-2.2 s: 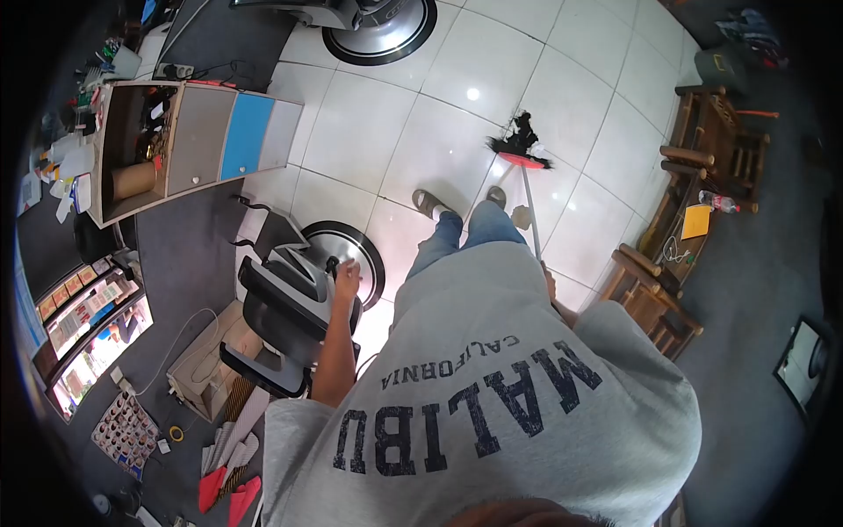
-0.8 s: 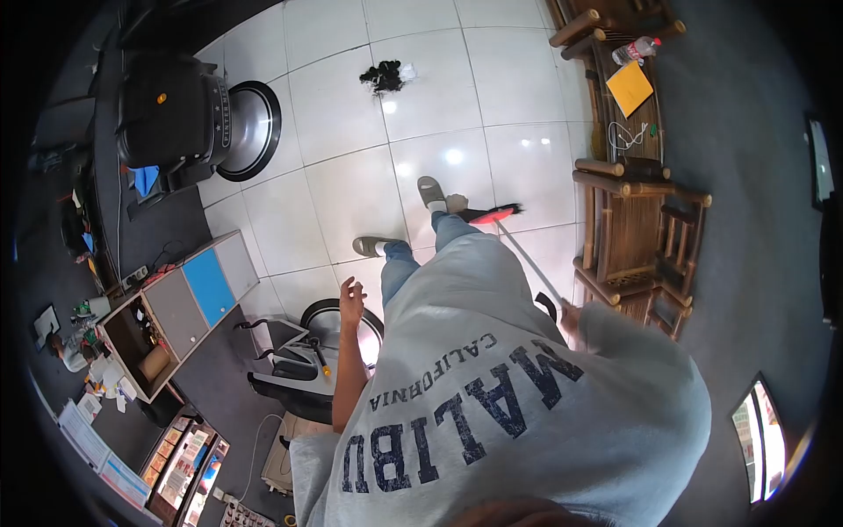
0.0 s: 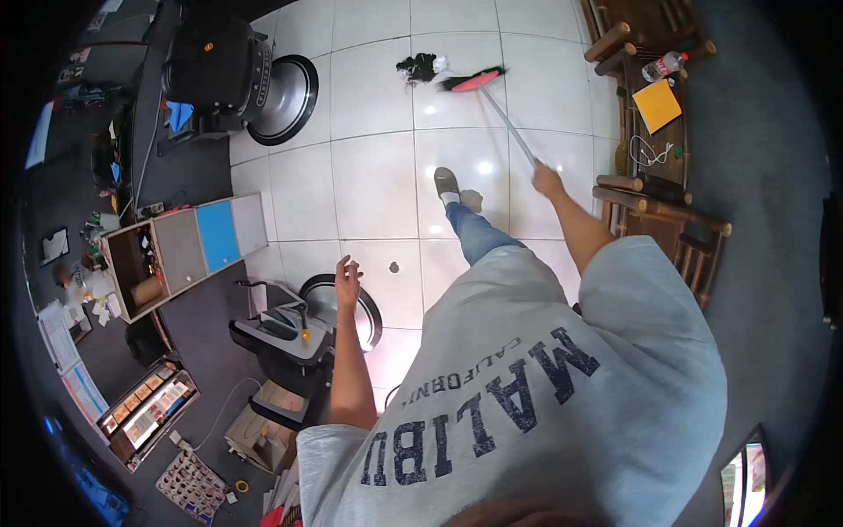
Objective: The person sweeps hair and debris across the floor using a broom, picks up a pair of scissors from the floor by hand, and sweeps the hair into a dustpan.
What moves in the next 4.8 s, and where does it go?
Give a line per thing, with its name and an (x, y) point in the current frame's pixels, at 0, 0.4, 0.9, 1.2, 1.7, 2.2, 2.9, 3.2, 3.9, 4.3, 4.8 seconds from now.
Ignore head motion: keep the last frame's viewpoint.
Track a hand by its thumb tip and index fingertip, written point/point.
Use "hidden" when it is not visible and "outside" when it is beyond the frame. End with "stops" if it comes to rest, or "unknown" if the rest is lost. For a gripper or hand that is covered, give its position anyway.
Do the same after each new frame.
red broom with black bristles and grey handle: (478, 83) (547, 235) (546, 112) (580, 127) (590, 97) (602, 87) (569, 36) (619, 57) (612, 25) (604, 23) (560, 12)
left hand: (354, 265)/(350, 258) (444, 349)/(438, 346) (414, 279)/(409, 274) (484, 260)/(475, 251) unknown
right hand: (537, 173)/(535, 159) (596, 325)/(595, 313) (584, 184)/(582, 172) (634, 253)/(630, 239) (630, 181)/(627, 172) (655, 195)/(650, 183) (633, 93)/(626, 89) (658, 140)/(654, 135) (632, 86)/(625, 83) (643, 93)/(637, 92) (565, 46)/(570, 46)

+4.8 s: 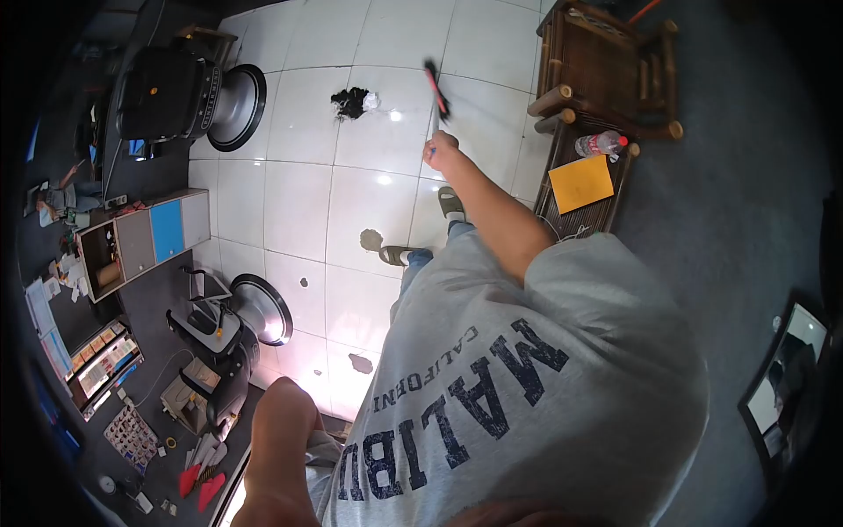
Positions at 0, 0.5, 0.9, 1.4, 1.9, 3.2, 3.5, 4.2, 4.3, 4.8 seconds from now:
red broom with black bristles and grey handle: (436, 95) (459, 174) (420, 91) (363, 122) (308, 251) (273, 172) (265, 149) (318, 63) (306, 69) (213, 146)
pile of black hair with white debris: (353, 103) (353, 103) (353, 103) (353, 103) (353, 103) (353, 103) (353, 103) (397, 58) stops
left hand: outside (246, 293)/(235, 289) (365, 305)/(355, 299) (376, 314)/(377, 314) (319, 286)/(321, 286) (333, 244)/(338, 247) (316, 248)/(322, 251) (283, 216)/(290, 218) (276, 214)/(282, 216) (299, 232)/(307, 237)
right hand: (430, 139)/(434, 140) (549, 270)/(547, 256) (468, 154)/(469, 145) (447, 147)/(447, 139) (350, 202)/(350, 203) (343, 114)/(334, 121) (319, 104)/(321, 106) (423, 15)/(416, 14) (412, 27)/(406, 25) (257, 111)/(256, 114)

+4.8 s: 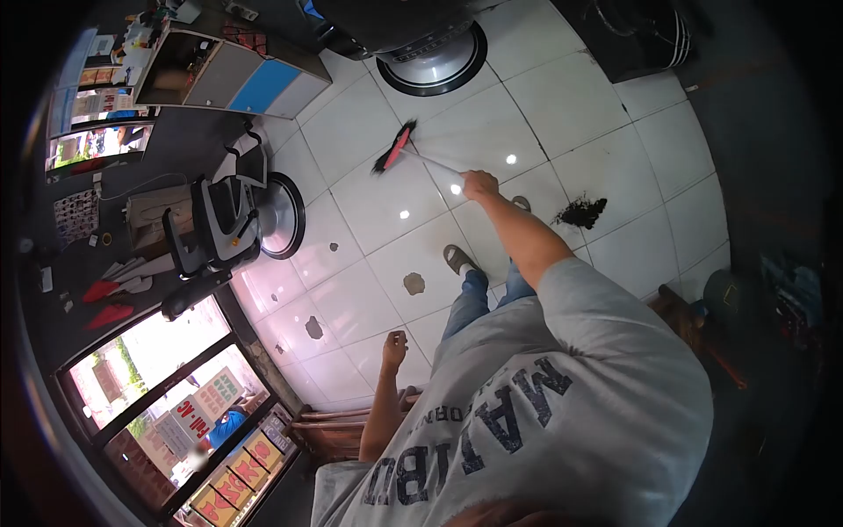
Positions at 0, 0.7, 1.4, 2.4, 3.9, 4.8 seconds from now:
red broom with black bristles and grey handle: (399, 146) (473, 85) (455, 60) (547, 62) (605, 188) (642, 251)
pile of black hair with white debris: (581, 213) (581, 213) (581, 213) (581, 213) (581, 213) (625, 231)
left hand: (403, 333)/(403, 333) (439, 281)/(438, 282) (391, 204)/(392, 206) (449, 178)/(448, 185) (465, 298)/(466, 312) (750, 444)/(775, 396)
right hand: (471, 183)/(465, 176) (579, 179)/(571, 164) (548, 116)/(538, 105) (648, 122)/(641, 116) (658, 297)/(656, 292) (700, 315)/(696, 302)

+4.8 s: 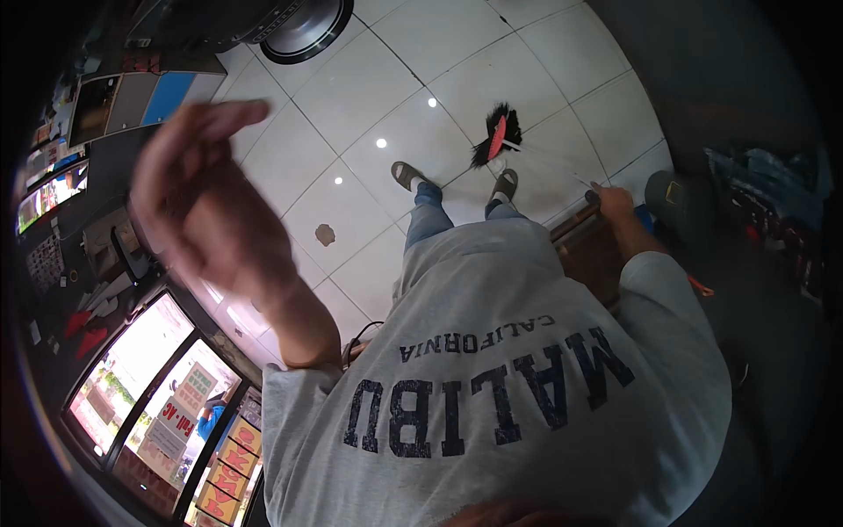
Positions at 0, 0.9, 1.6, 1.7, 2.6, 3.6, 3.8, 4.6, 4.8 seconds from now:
red broom with black bristles and grey handle: (499, 137) (534, 172) (506, 132) (533, 132) (593, 140) (603, 126) (563, 104) (601, 124) (579, 113)
pile of black hair with white debris: (511, 133) (545, 156) (577, 143) (577, 143) (577, 136) (604, 141) stops
left hand: (200, 248)/(178, 115) outside unknown
right hand: (602, 198)/(593, 183) (621, 212)/(612, 201) (587, 168)/(581, 166) (613, 177)/(607, 172) (665, 151)/(658, 146) (690, 190)/(683, 180) (656, 177)/(646, 164) (683, 210)/(676, 197) (660, 185)/(652, 172)

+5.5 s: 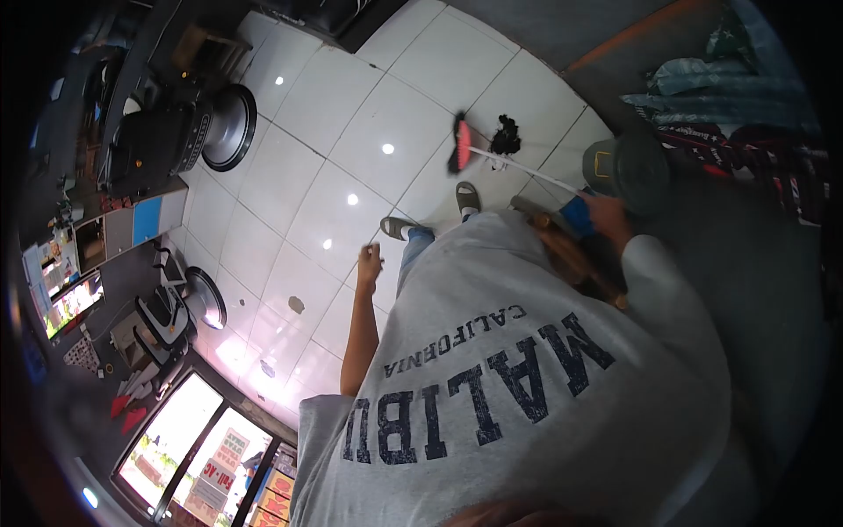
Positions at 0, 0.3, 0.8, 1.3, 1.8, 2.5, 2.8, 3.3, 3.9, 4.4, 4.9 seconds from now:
red broom with black bristles and grey handle: (465, 145) (471, 124) (545, 95) (564, 136) (594, 129) (560, 115) (519, 141) (413, 150) (504, 148) (427, 154) (438, 211)
pile of black hair with white debris: (504, 138) (504, 138) (504, 138) (504, 138) (504, 138) (504, 138) (504, 150) (507, 159) (506, 164) stops
left hand: (376, 243)/(378, 246) (379, 258)/(379, 260) (395, 253)/(395, 255) (392, 240)/(394, 241) (395, 254)/(394, 253) (405, 263)/(404, 265) (388, 249)/(390, 250) (401, 260)/(401, 262) (398, 264)/(399, 267) (394, 259)/(395, 260) (362, 288)/(364, 288)
right hand: (591, 204)/(578, 190) (557, 173)/(552, 167) (591, 193)/(590, 184) (562, 215)/(565, 212) (576, 190)/(577, 189) (559, 177)/(556, 181) (538, 205)/(539, 201) (498, 195)/(489, 185) (600, 195)/(591, 184) (551, 233)/(553, 230) (541, 225)/(531, 214)

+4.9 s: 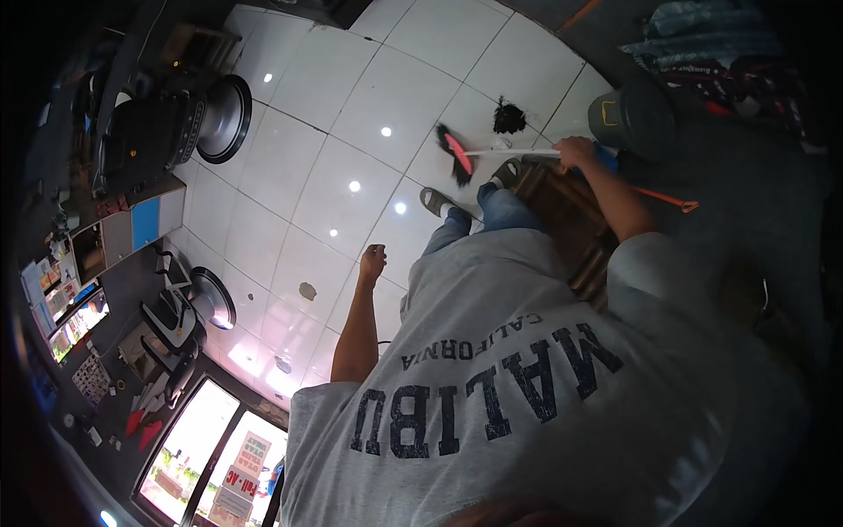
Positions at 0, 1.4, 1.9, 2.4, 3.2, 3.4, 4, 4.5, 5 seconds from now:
red broom with black bristles and grey handle: (460, 154) (526, 91) (501, 57) (374, 55) (340, 16) (344, 1) outside outside outside
pile of black hair with white debris: (508, 119) (524, 101) (545, 107) stops
left hand: (383, 246)/(384, 248) (432, 182)/(431, 185) (426, 179)/(426, 185) (397, 162)/(397, 170) (375, 129)/(379, 139) (377, 67)/(380, 78) (408, 56)/(410, 69) (384, 2)/(385, 13) (402, 46)/(402, 58)
right hand: (568, 159)/(556, 150) (618, 135)/(608, 126) (622, 128)/(615, 119) (461, 66)/(447, 64) (440, 11)/(428, 12) outside outside outside (580, 19)/(575, 14)

